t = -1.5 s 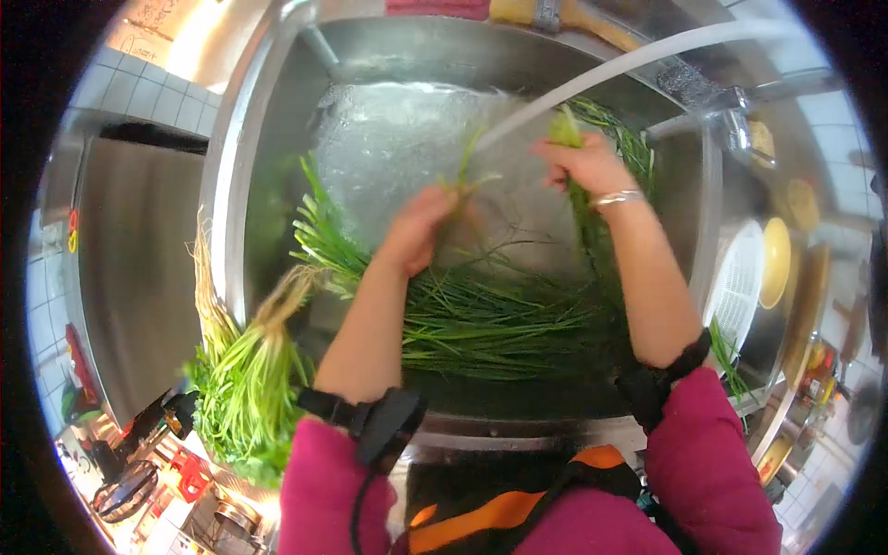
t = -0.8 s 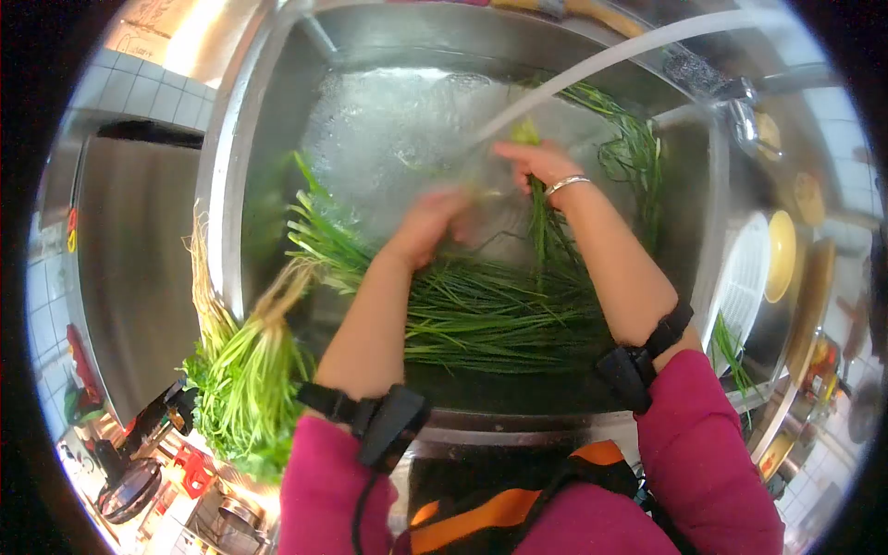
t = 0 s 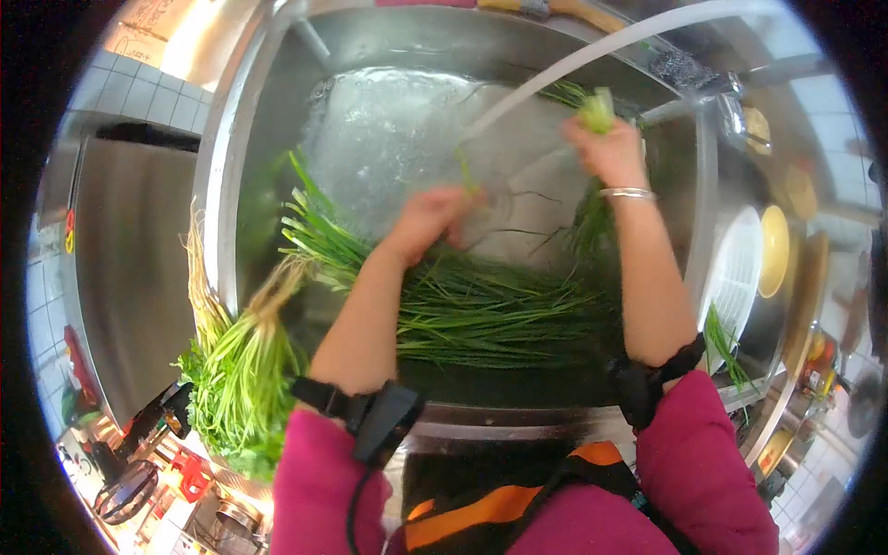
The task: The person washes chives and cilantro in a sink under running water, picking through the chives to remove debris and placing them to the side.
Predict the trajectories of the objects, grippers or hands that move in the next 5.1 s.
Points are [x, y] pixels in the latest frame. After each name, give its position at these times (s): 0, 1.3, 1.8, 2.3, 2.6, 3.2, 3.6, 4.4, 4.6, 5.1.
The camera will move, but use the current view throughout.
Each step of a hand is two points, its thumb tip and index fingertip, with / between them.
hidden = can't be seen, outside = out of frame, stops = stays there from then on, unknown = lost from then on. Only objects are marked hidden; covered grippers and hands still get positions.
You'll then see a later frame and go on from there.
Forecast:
small bunch of green chives: [599, 173] [561, 201] [613, 190] [599, 205] [590, 210] [666, 185] [548, 192] [648, 173] [647, 183] [578, 186]
left hand: [475, 202]/[483, 202] [473, 208]/[480, 211] [469, 208]/[478, 209] [466, 205]/[472, 210] [472, 207]/[481, 209] [458, 191]/[467, 195] [460, 198]/[469, 191] [459, 200]/[464, 195] [445, 188]/[450, 175] [466, 174]/[482, 175]
right hand: [564, 129]/[579, 134] [519, 163]/[523, 170] [589, 141]/[603, 158] [576, 149]/[578, 158] [553, 168]/[564, 179] [684, 118]/[674, 118] [490, 152]/[499, 161] [646, 103]/[629, 100] [641, 111]/[626, 108] [549, 131]/[546, 132]

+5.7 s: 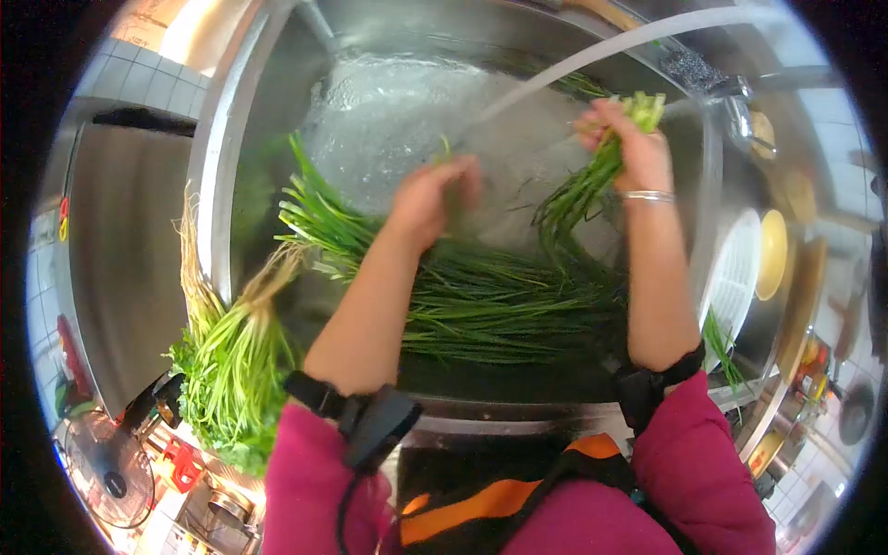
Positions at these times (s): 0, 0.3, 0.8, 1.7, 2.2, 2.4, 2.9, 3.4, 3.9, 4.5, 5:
small bunch of green chives: [597, 173] [593, 188] [587, 180] [549, 212] [529, 207] [556, 195] [599, 187] [553, 191] [534, 197] [542, 205] [531, 226]
left hand: [464, 169]/[476, 165] [465, 167]/[487, 160] [473, 185]/[485, 184] [457, 182]/[473, 175] [462, 187]/[469, 172] [470, 197]/[478, 182] [479, 196]/[490, 193] [487, 183]/[496, 187] [470, 176]/[476, 183] [446, 145]/[462, 148] [473, 191]/[480, 175]
right hand: [603, 107]/[601, 107] [555, 135]/[558, 142] [580, 109]/[579, 117] [513, 170]/[517, 176] [475, 172]/[492, 177] [526, 134]/[531, 139] [581, 124]/[576, 127] [519, 143]/[522, 145] [518, 137]/[517, 141] [496, 199]/[507, 191] [484, 226]/[493, 215]

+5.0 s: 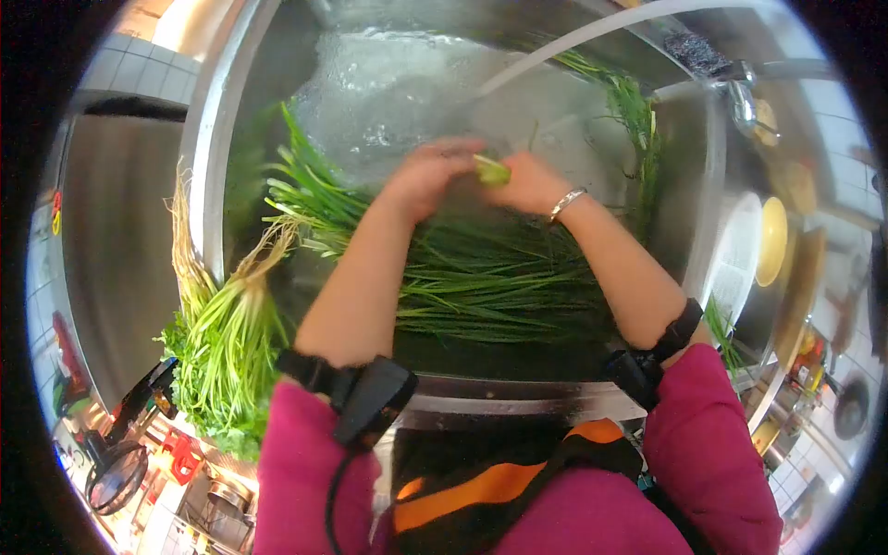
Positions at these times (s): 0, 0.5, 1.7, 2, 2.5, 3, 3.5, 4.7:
small bunch of green chives: [534, 201] [617, 180] [569, 181] [653, 160] [521, 153] [581, 162] [771, 200] [489, 173]
left hand: [475, 164]/[481, 149] [460, 154]/[462, 146] [448, 223]/[436, 218] [490, 157]/[498, 129] [444, 139]/[444, 114] [484, 171]/[483, 167] [599, 37]/[574, 13] [388, 265]/[402, 237]
right hand: [485, 200]/[495, 189] [592, 130]/[595, 135] [548, 125]/[543, 134] [635, 109]/[620, 105] [468, 145]/[480, 136] [536, 144]/[537, 139] [818, 151]/[805, 128] [499, 145]/[496, 144]

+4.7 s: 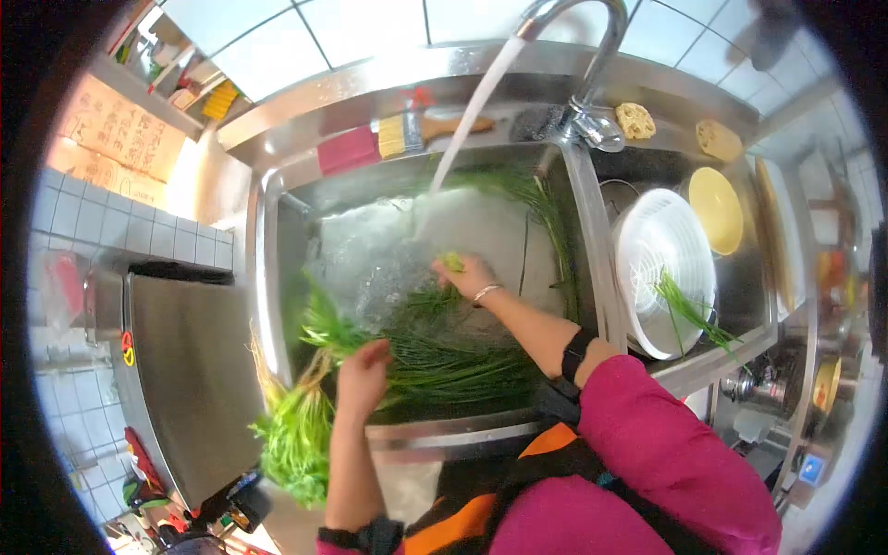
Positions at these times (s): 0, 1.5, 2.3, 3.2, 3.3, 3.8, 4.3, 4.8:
small bunch of green chives: [441, 289] [323, 280] [318, 294] [322, 329] [325, 336] [330, 336] [341, 334] [342, 331]
left hand: [382, 361]/[387, 345] [247, 274]/[268, 270] [232, 301]/[257, 291] [267, 312]/[280, 293] [273, 317]/[282, 306] [271, 316]/[277, 303] [259, 312]/[267, 303] [254, 307]/[262, 298]
right hand: [439, 268]/[440, 267] [631, 129]/[629, 124] [613, 126]/[607, 123] [395, 313]/[384, 305] [395, 293]/[387, 292] [424, 291]/[401, 276] [484, 287]/[457, 277] [515, 282]/[492, 265]

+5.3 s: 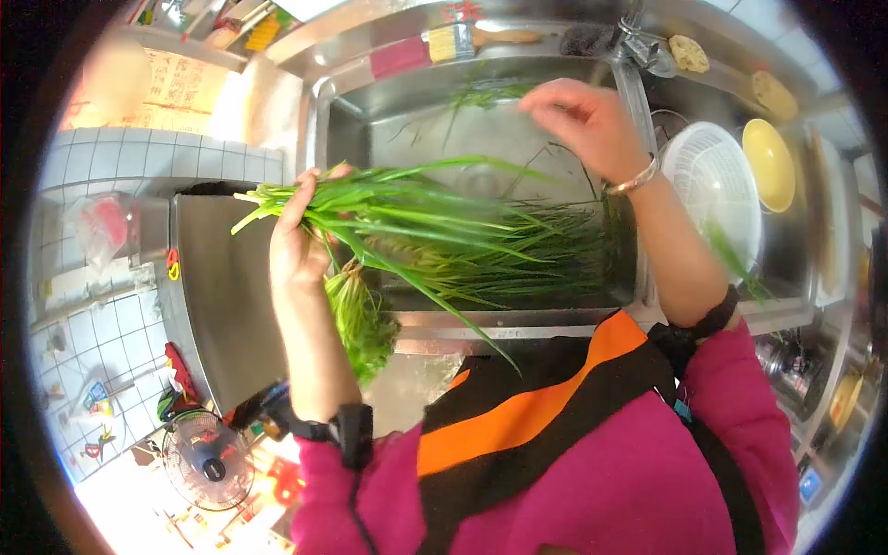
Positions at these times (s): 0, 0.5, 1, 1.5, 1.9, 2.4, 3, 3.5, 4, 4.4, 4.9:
small bunch of green chives: [382, 205] [392, 193] [379, 198] [330, 202] [337, 202] [330, 208] [360, 218] [342, 216] [344, 204] [315, 195] [319, 184]
torn green chive leaf scraps: hidden hidden hidden [580, 160] [529, 180] [468, 214] [494, 144] [498, 179] [481, 171] [517, 140] [522, 125]
left hand: [308, 181]/[317, 174] [336, 163]/[348, 157] [346, 170]/[357, 162] [272, 197]/[291, 185] [277, 190]/[301, 177] [282, 190]/[292, 181] [270, 182]/[283, 172] [281, 182]/[294, 177] [290, 175]/[302, 174] [256, 171]/[269, 166] [260, 159]/[274, 155]
right hand: [539, 118]/[529, 111] [485, 177]/[462, 161] [431, 203]/[424, 199] [558, 129]/[553, 142] [492, 179]/[471, 178] [434, 213]/[441, 233] [446, 123]/[440, 131] [435, 190]/[429, 204] [437, 184]/[444, 191] [476, 108]/[469, 116] [479, 108]/[464, 99]

